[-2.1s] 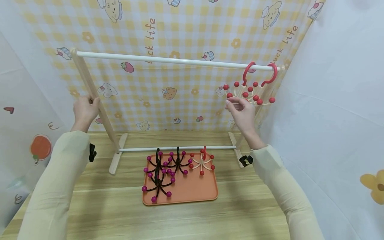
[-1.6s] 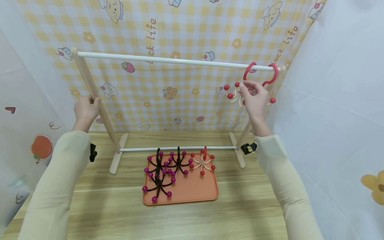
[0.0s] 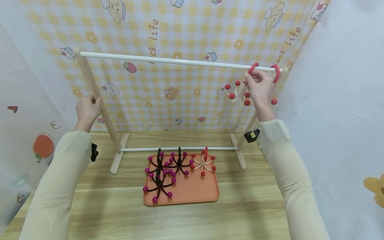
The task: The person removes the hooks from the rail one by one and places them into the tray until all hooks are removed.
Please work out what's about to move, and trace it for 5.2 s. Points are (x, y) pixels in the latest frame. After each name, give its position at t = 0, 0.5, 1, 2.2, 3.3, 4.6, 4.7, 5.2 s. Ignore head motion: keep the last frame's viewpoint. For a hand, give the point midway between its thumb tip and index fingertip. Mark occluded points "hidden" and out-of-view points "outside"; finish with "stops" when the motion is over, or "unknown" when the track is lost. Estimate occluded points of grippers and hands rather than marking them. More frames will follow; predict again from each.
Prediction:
cream multi-prong hanger with red hook and ball tips: (244, 90) (241, 83) (227, 98) (199, 148) (183, 183) stops
right hand: (246, 71) (246, 67) (232, 85) (201, 143) (184, 180) (181, 186) stops

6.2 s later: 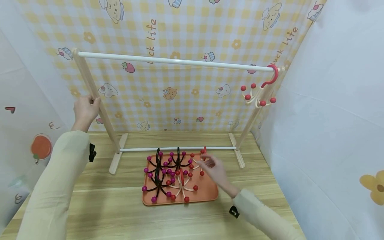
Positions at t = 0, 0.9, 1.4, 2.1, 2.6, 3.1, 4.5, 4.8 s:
cream multi-prong hanger with red hook and ball tips: (261, 91) (261, 91) (261, 91) (261, 91) (262, 89) (253, 92) (217, 152) (214, 163)
right hand: (197, 161) (252, 100) (274, 78) (274, 75) (272, 74) (265, 77) (226, 144) (221, 155)

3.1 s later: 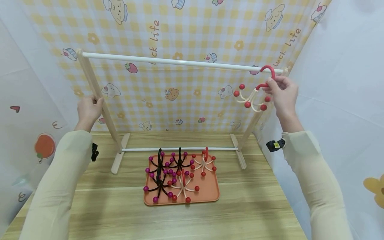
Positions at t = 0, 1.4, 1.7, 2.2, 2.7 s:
cream multi-prong hanger with red hook and ball tips: (255, 93) (219, 153) (215, 164) (210, 182) (204, 185)
right hand: (268, 78) (228, 145) (223, 156) (213, 173) (209, 179)

